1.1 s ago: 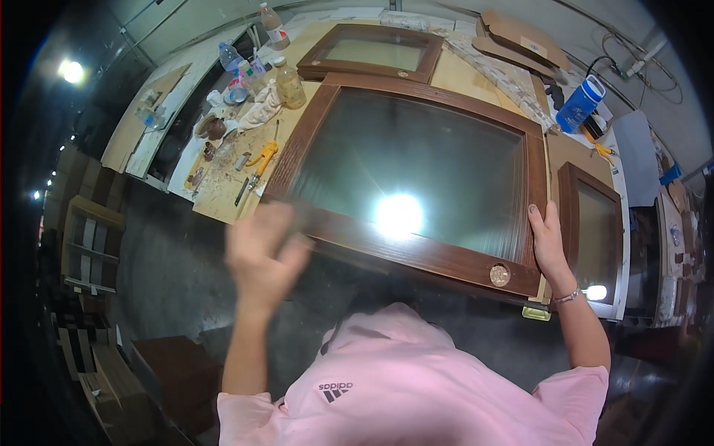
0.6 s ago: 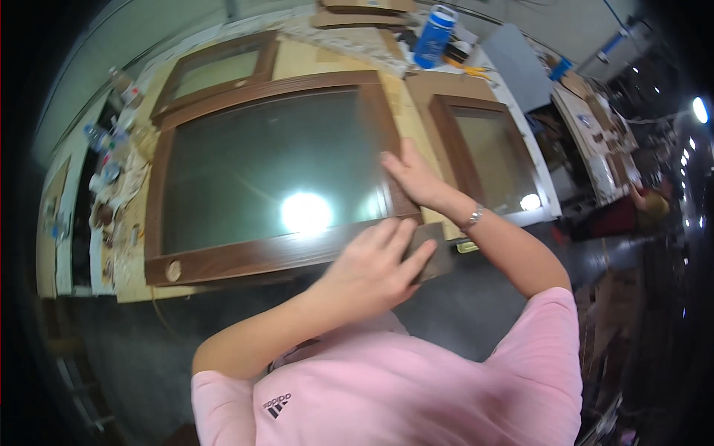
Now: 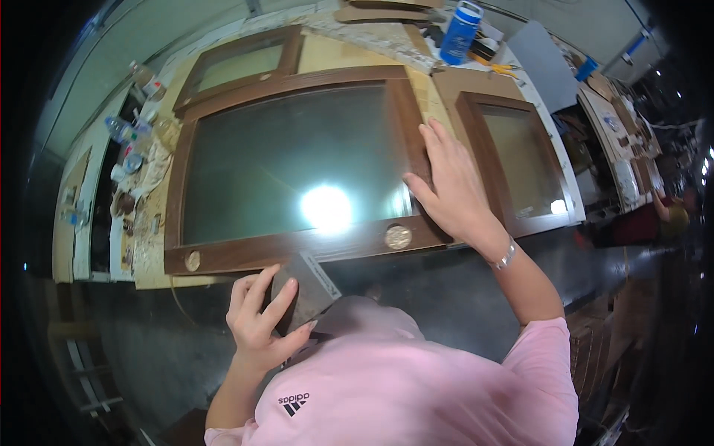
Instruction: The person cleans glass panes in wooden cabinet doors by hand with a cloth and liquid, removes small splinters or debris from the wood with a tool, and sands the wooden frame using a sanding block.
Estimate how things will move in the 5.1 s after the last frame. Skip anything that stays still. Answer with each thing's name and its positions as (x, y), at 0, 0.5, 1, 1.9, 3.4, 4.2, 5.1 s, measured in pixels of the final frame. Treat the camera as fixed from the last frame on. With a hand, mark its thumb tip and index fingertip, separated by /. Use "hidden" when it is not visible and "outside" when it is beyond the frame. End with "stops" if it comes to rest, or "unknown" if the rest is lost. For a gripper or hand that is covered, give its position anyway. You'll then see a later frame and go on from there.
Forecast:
dark sanding block: (303, 290) (151, 269) (199, 190) (190, 196) stops
white cloth: hidden (167, 230) (167, 230) (181, 230) (274, 254) (243, 256) (235, 251)
small grey folded sandpaper piece: (156, 222) (156, 222) (156, 222) (156, 222) (181, 139) (146, 175) hidden
left hand: (318, 321)/(311, 283) (161, 279)/(142, 263) (200, 208)/(185, 192) (156, 218)/(160, 210) (178, 148)/(178, 136) (146, 183)/(144, 175) (127, 200)/(126, 198)
right hand: (411, 176)/(426, 129) (305, 283)/(293, 220) (293, 279)/(282, 229) (163, 194)/(170, 182) (212, 248)/(209, 236) (230, 253)/(228, 237) (233, 246)/(231, 229)

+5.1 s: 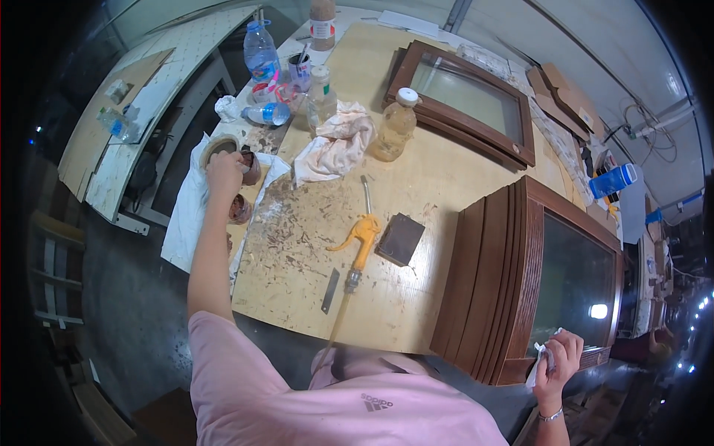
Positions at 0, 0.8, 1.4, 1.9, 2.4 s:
left hand: (238, 165)/(237, 160) (212, 251)/(209, 244) (212, 261)/(208, 255) (210, 252)/(205, 247) (215, 256)/(211, 253)

